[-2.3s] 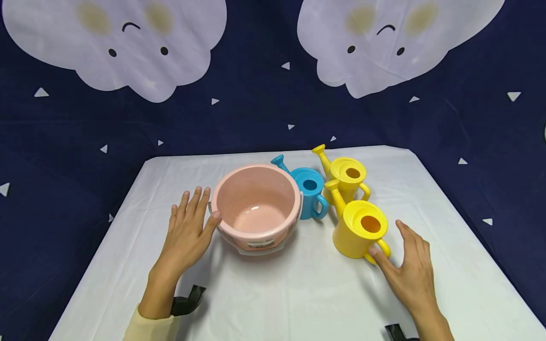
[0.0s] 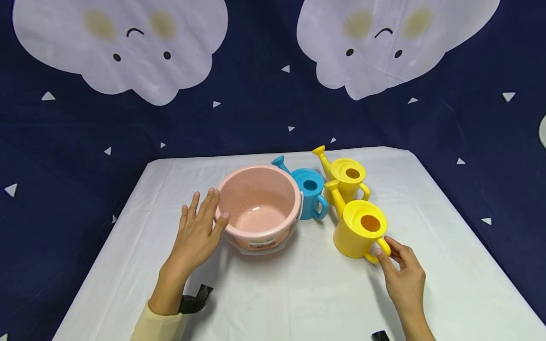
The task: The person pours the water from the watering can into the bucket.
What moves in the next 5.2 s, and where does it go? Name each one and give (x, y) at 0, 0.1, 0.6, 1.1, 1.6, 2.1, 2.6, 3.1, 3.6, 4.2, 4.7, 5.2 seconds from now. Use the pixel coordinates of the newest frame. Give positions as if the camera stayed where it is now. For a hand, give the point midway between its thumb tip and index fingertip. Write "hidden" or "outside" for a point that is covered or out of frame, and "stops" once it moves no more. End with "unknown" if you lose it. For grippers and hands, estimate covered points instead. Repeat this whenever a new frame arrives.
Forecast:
large yellow watering can: (359, 230) (360, 231) (360, 229) (362, 230) (362, 230) (366, 231) (368, 232) (370, 233) (374, 232) (381, 225) (382, 215) (374, 206)
right hand: (382, 244) (382, 244) (384, 242) (387, 243) (386, 243) (389, 241) (394, 238) (395, 237) (400, 236) (413, 229) (413, 217) (408, 205)

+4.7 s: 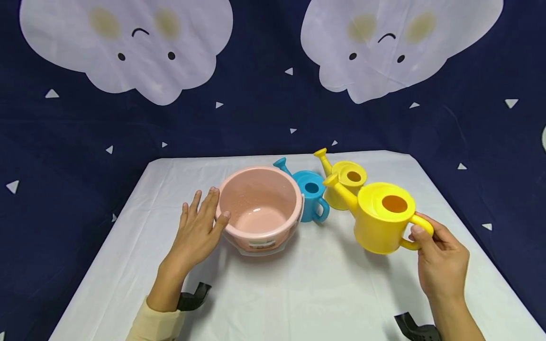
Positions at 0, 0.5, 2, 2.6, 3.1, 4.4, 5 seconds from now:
large yellow watering can: (383, 218) (376, 209) (354, 189) (343, 188) (340, 185) (333, 181) (328, 180)
right hand: (415, 221) (410, 208) (388, 181) (374, 175) (370, 171) (352, 162) (345, 159)

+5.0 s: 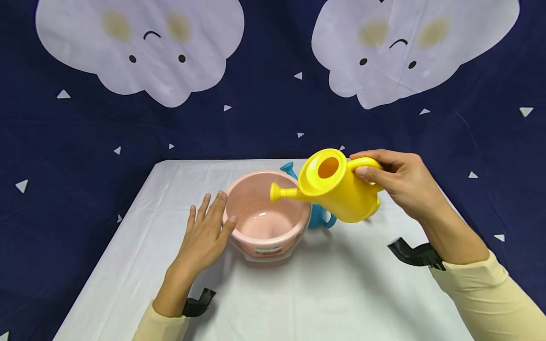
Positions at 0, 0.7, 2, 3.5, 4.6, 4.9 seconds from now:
right hand: (357, 165) (349, 160) (345, 161) (344, 158) (340, 155) (340, 154)

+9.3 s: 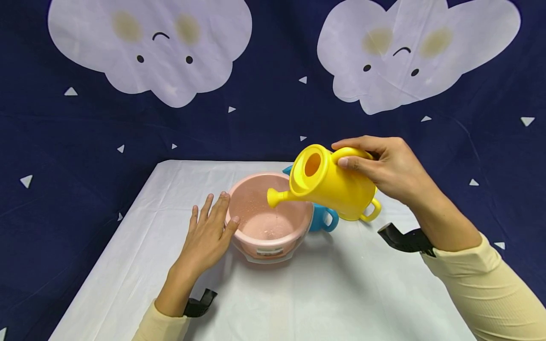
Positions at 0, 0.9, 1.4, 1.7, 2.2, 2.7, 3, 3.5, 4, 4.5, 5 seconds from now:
right hand: (337, 154) (332, 153) (329, 153) (329, 153) (327, 152) stops

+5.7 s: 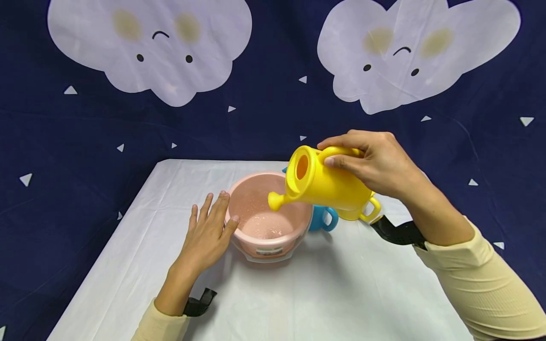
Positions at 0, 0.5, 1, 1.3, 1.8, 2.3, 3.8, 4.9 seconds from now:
large yellow watering can: (328, 180) (329, 180) (330, 180) (333, 180) (339, 181) (345, 181) (364, 187) (378, 205)
right hand: (323, 155) (323, 155) (325, 154) (331, 153) (344, 153) (357, 155) (396, 166) (417, 193)

